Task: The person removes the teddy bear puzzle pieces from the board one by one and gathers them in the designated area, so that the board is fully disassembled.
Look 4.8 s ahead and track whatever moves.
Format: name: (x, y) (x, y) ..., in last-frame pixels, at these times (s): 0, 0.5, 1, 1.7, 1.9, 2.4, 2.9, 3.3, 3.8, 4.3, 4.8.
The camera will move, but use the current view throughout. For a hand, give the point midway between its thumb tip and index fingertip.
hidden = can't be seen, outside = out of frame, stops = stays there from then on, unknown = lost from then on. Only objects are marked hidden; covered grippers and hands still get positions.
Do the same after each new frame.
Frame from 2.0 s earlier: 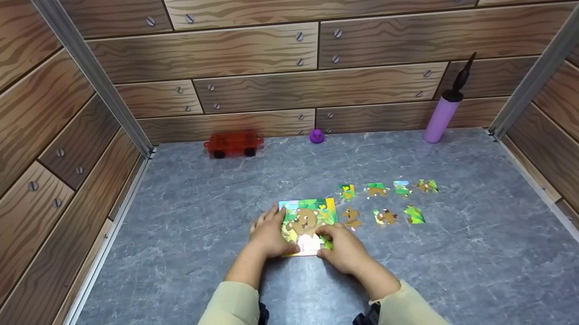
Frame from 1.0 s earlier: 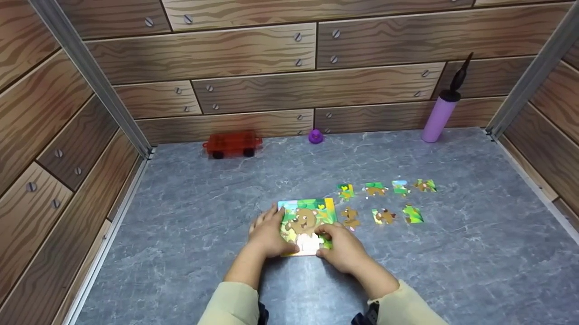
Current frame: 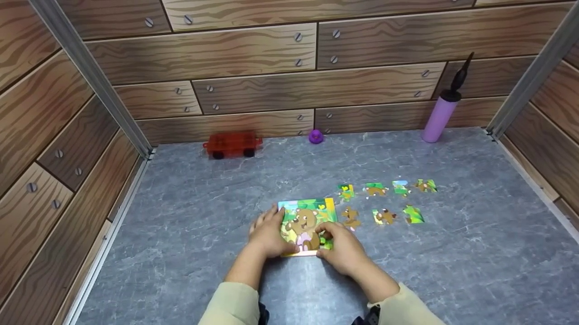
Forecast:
brown and green puzzle piece with pink tab: (312, 241) (312, 241) (326, 231) (367, 212) (376, 209) (414, 197) (436, 201) (441, 207) stops
right hand: (323, 245) (323, 243) (338, 232) (378, 214) (387, 211) (423, 201) (446, 204) (453, 209) (453, 211) (453, 212) (437, 203)

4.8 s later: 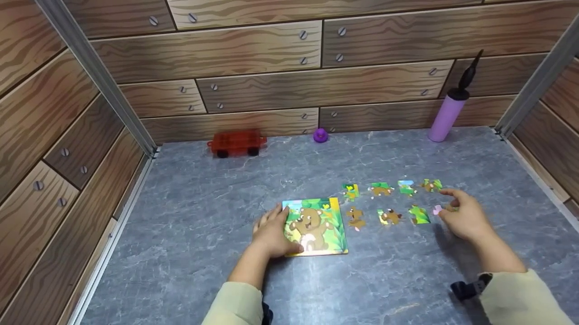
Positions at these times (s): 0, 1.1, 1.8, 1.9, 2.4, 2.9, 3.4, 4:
right hand: (443, 204) (356, 220) (319, 239) (317, 241) (311, 246) stops

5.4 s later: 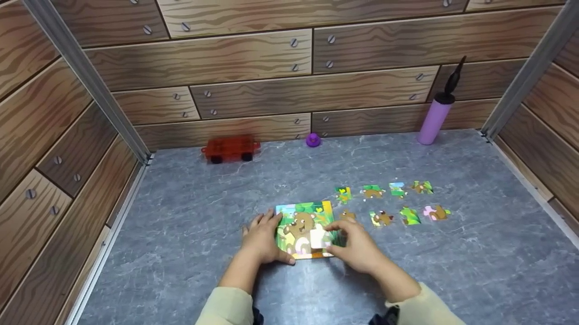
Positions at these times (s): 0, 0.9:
yellow-green and brown corner puzzle piece: (320, 238) (356, 251)
right hand: (332, 241) (367, 255)

